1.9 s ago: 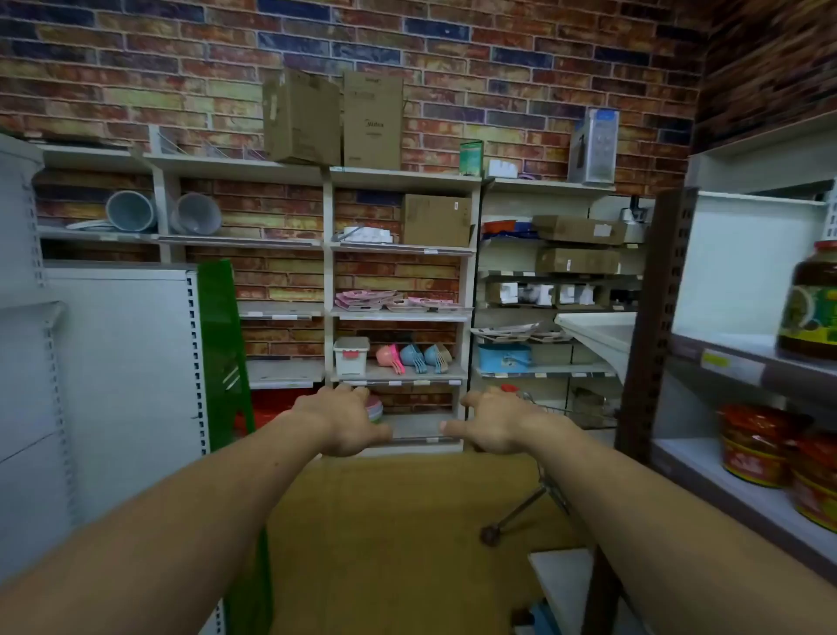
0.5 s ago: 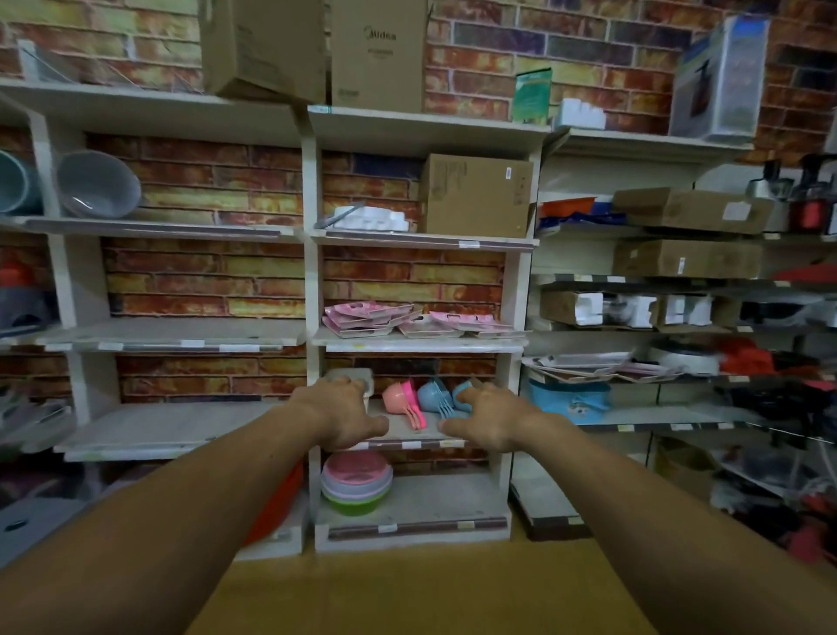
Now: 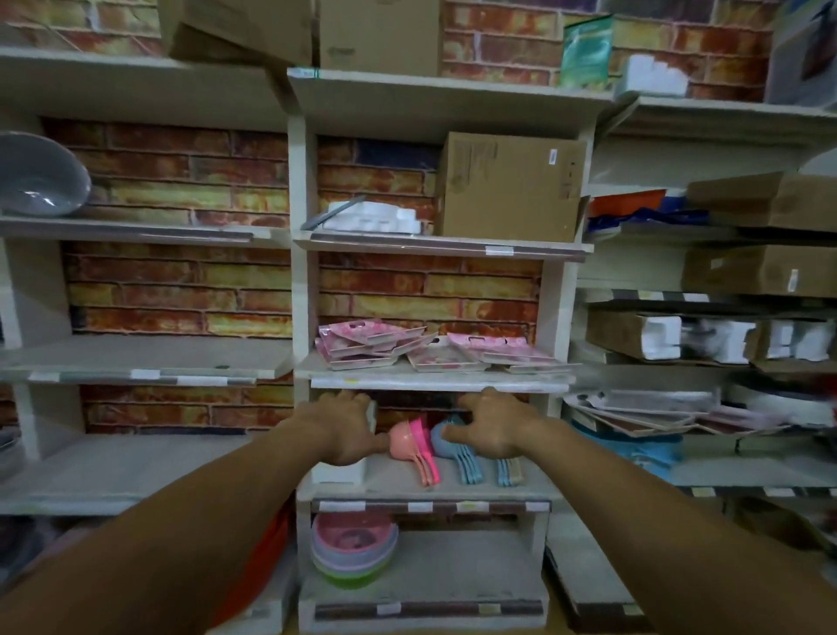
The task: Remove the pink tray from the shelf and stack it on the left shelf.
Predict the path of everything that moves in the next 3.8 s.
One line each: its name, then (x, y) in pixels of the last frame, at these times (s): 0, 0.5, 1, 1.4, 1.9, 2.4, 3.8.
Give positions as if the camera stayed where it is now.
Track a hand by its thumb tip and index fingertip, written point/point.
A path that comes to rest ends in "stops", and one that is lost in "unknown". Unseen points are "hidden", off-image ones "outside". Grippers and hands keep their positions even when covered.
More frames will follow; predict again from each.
pink floral tray: (373, 333) (373, 333) (373, 333) (380, 329) (371, 335) (356, 324) (70, 361)
left hand: (399, 434)/(367, 394) (377, 361)/(362, 339) (380, 336)/(369, 320) (396, 335)/(386, 323) (381, 338)/(381, 335) (366, 329)/(366, 327) (101, 367)/(96, 363)
right hand: (435, 429)/(455, 400) (410, 363)/(425, 346) (400, 337)/(409, 325) (405, 330)/(406, 317) (407, 333)/(407, 335) (395, 326)/(394, 326) (147, 354)/(142, 358)

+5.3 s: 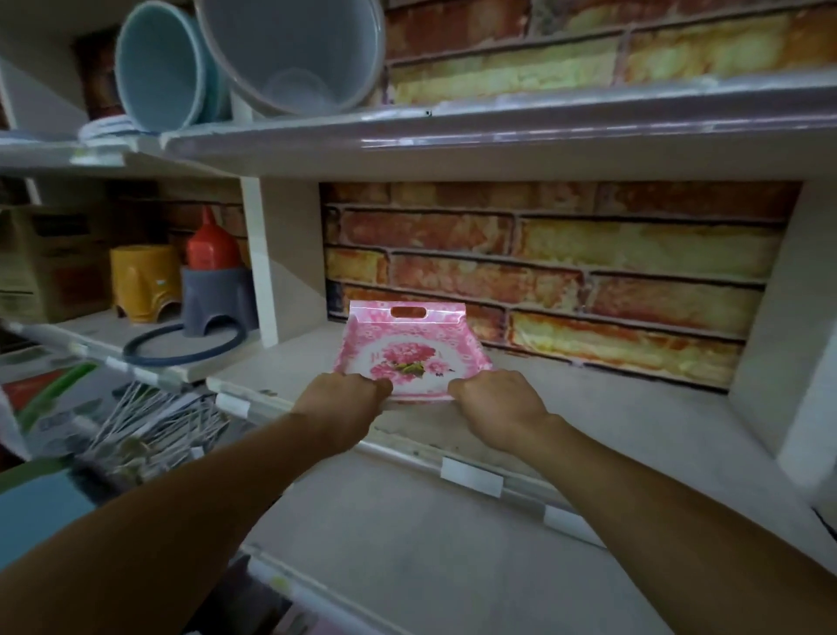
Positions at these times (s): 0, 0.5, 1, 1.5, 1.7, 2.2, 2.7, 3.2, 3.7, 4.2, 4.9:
pink floral tray: (408, 356) (438, 362) (451, 380) (453, 379) (466, 372) stops
left hand: (384, 397)/(385, 388) (398, 386)/(402, 379) (392, 397)/(410, 395) (399, 403)/(419, 393) (436, 413)/(455, 369) outside/(808, 528) unknown
right hand: (475, 399)/(459, 393) (474, 398)/(462, 392) (465, 415)/(461, 405) (458, 420)/(462, 404) (464, 425)/(480, 388) outside unknown

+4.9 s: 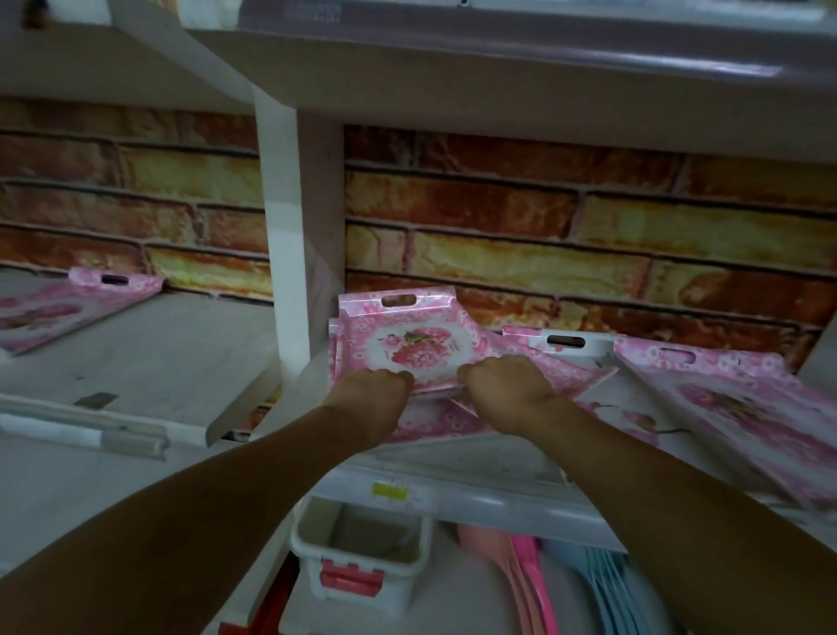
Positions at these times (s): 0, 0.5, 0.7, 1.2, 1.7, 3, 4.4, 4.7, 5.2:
pink floral tray: (412, 343) (386, 362) (322, 371) outside outside outside (59, 315) (65, 311) (65, 311)
left hand: (395, 395)/(401, 379) (352, 444)/(361, 426) (237, 485)/(256, 462) outside outside outside outside outside outside
right hand: (468, 388)/(466, 382) (479, 435)/(455, 427) (396, 463)/(370, 450) outside outside outside outside outside outside

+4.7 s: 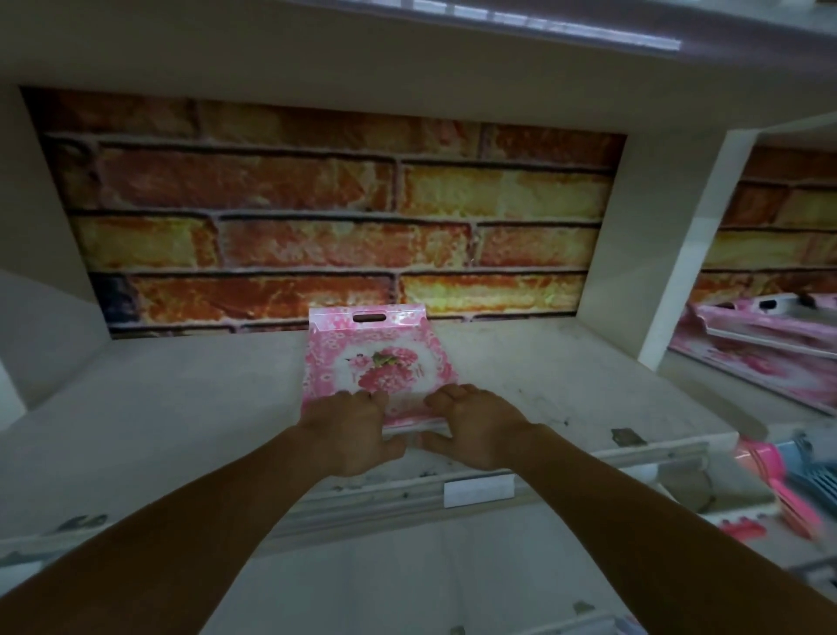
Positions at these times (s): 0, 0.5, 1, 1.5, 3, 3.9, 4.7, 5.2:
pink floral tray: (774, 323) (774, 323) (774, 323) (774, 323) (774, 323) (776, 335) outside outside
left hand: (409, 437)/(381, 397) (611, 444)/(567, 389) outside outside outside outside outside outside
right hand: (413, 435)/(423, 396) (623, 471)/(628, 410) outside outside outside outside outside outside

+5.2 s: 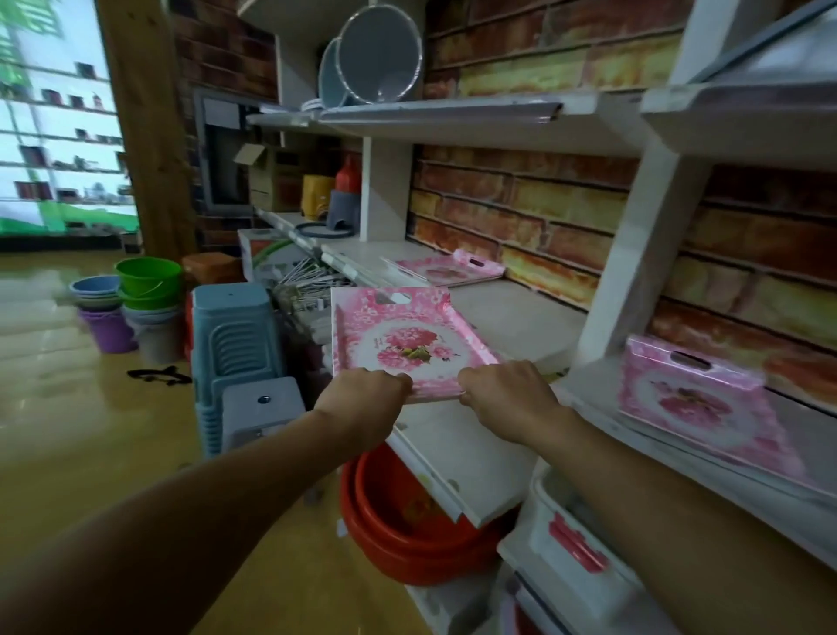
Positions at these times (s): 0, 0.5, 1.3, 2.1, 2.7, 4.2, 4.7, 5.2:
pink floral tray: (408, 344) (320, 295) (305, 251) (407, 249) (445, 267) (471, 274) stops
left hand: (388, 393)/(396, 385) (309, 321)/(313, 312) (269, 259)/(276, 255) (370, 245)/(375, 245) (395, 250)/(402, 250) (408, 272)/(429, 257) (407, 301)/(445, 280) (403, 371)/(457, 343)
right hand: (463, 387)/(471, 386) (372, 316)/(373, 315) (319, 263)/(319, 263) (407, 255)/(405, 255) (419, 259)/(421, 258) (404, 273)/(430, 258) (395, 311)/(438, 294) (378, 388)/(442, 371)

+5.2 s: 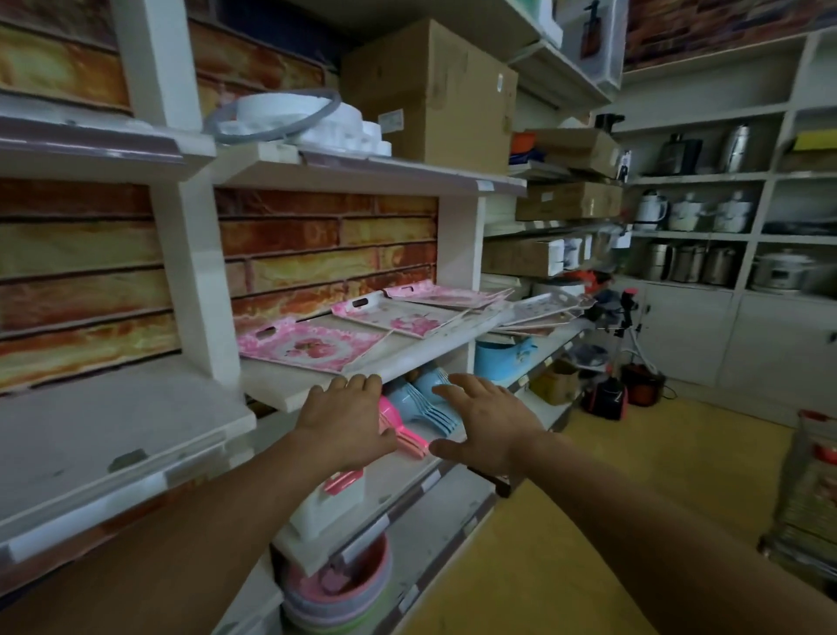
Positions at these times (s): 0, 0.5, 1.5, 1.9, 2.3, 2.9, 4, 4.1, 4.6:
pink floral tray: (311, 347) (311, 347) (311, 347) (311, 349) (314, 352) (325, 367) outside outside hidden
left hand: (401, 424)/(380, 376) (440, 365)/(427, 337) (388, 342)/(362, 321) (363, 358)/(349, 352) (357, 358)/(349, 356) (401, 366)/(390, 367) outside outside outside
right hand: (426, 441)/(432, 378) (469, 370)/(470, 326) (416, 332)/(401, 306) (380, 344)/(365, 333) (378, 342)/(372, 343) (406, 352)/(401, 353) (270, 597)/(257, 607) (218, 632)/outside outside

